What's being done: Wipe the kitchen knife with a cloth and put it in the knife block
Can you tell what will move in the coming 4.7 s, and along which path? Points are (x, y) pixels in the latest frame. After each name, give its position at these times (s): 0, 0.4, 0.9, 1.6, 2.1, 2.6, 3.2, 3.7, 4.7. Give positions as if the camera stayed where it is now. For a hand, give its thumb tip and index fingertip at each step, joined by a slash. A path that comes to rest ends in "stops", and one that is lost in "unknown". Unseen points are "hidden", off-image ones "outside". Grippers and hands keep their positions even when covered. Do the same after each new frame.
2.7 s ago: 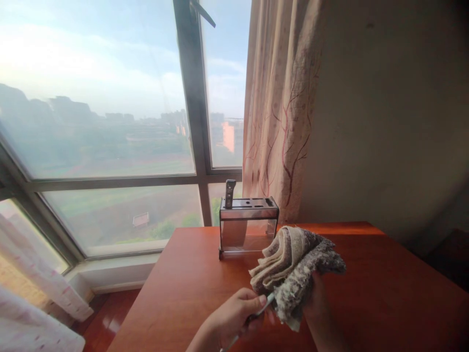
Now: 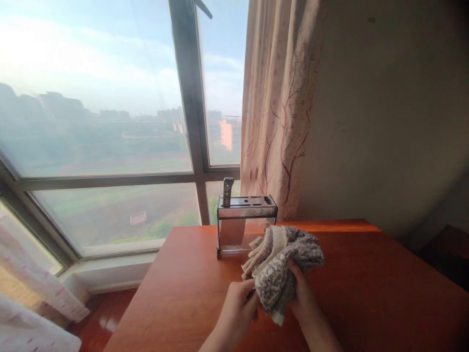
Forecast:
black-handled sharpening rod: (258, 279) (259, 288) (264, 283) (282, 277) (266, 245) (290, 242) (293, 239) (282, 243) (255, 252)
gray patterned cloth: (281, 267) (276, 272) (289, 261) (312, 253) (264, 278) (279, 271) (283, 276) (276, 284) (260, 301)
left hand: (266, 290)/(264, 308) (266, 285)/(263, 308) (264, 290)/(266, 301) (260, 295)/(260, 308) (251, 274)/(253, 285) (268, 296)/(272, 304) (272, 334)/(273, 315) (242, 266)/(244, 279) (263, 243)/(258, 247)
right hand: (287, 258)/(280, 252) (282, 264)/(278, 260) (299, 250)/(294, 243) (324, 246)/(310, 239) (268, 268)/(262, 262) (288, 255)/(280, 253) (286, 258)/(274, 258) unknown

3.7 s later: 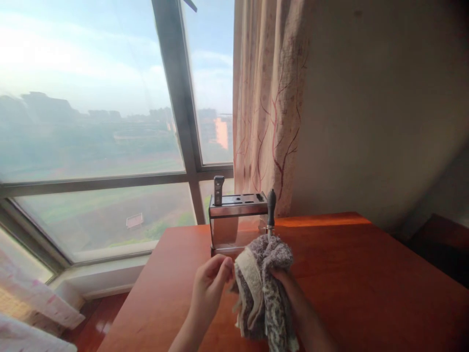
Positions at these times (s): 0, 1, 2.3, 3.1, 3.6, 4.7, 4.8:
black-handled sharpening rod: (274, 239) (247, 249) (256, 244) (232, 157) (230, 156) (237, 160) (239, 162)
gray patterned cloth: (269, 280) (252, 299) hidden (250, 290) (248, 292) stops
left hand: (234, 264)/(236, 277) (254, 241)/(250, 244) (264, 237)/(257, 230) (236, 136)/(229, 140) (231, 135)/(227, 136) (242, 139)/(235, 140) (244, 140)/(237, 135)

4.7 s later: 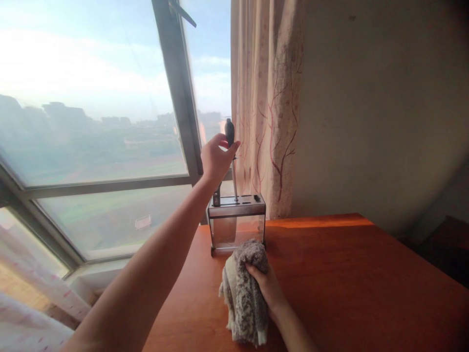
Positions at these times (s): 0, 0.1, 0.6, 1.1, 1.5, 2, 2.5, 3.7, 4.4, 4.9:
black-handled sharpening rod: (233, 163) (235, 164) (237, 205) (237, 206) (234, 203) stops
gray patterned cloth: (244, 290) (244, 291) (244, 290) (244, 291) (246, 289) (249, 286) (238, 283) (291, 294) (305, 294) (303, 294)
left hand: (237, 143)/(232, 144) (239, 144)/(233, 139) (244, 186)/(240, 173) (242, 188)/(236, 178) (246, 183)/(245, 168) (240, 269)/(239, 248) (229, 271)/(230, 266) (241, 285)/(245, 280) (230, 270)/(233, 265) (217, 240)/(206, 225)
right hand: (247, 264)/(245, 259) (247, 263)/(245, 259) (246, 263)/(245, 258) (248, 263)/(245, 261) (254, 261)/(245, 265) (268, 262)/(251, 264) (268, 247)/(252, 247) (295, 276)/(298, 255) (286, 294)/(288, 269) (264, 232)/(272, 214)

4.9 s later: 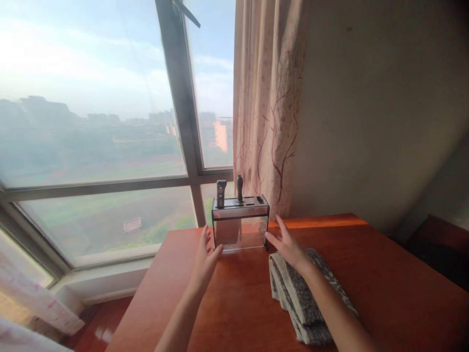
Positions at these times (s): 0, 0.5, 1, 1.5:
clear knife block with metal top: (240, 224) (249, 223) (280, 222) (288, 221)
left hand: (220, 243)/(207, 227) (232, 247)/(222, 225) (265, 250)/(257, 223) (275, 251)/(266, 225)
right hand: (268, 233)/(274, 215) (269, 230)/(273, 212) (300, 224)/(305, 210) (310, 225)/(319, 212)

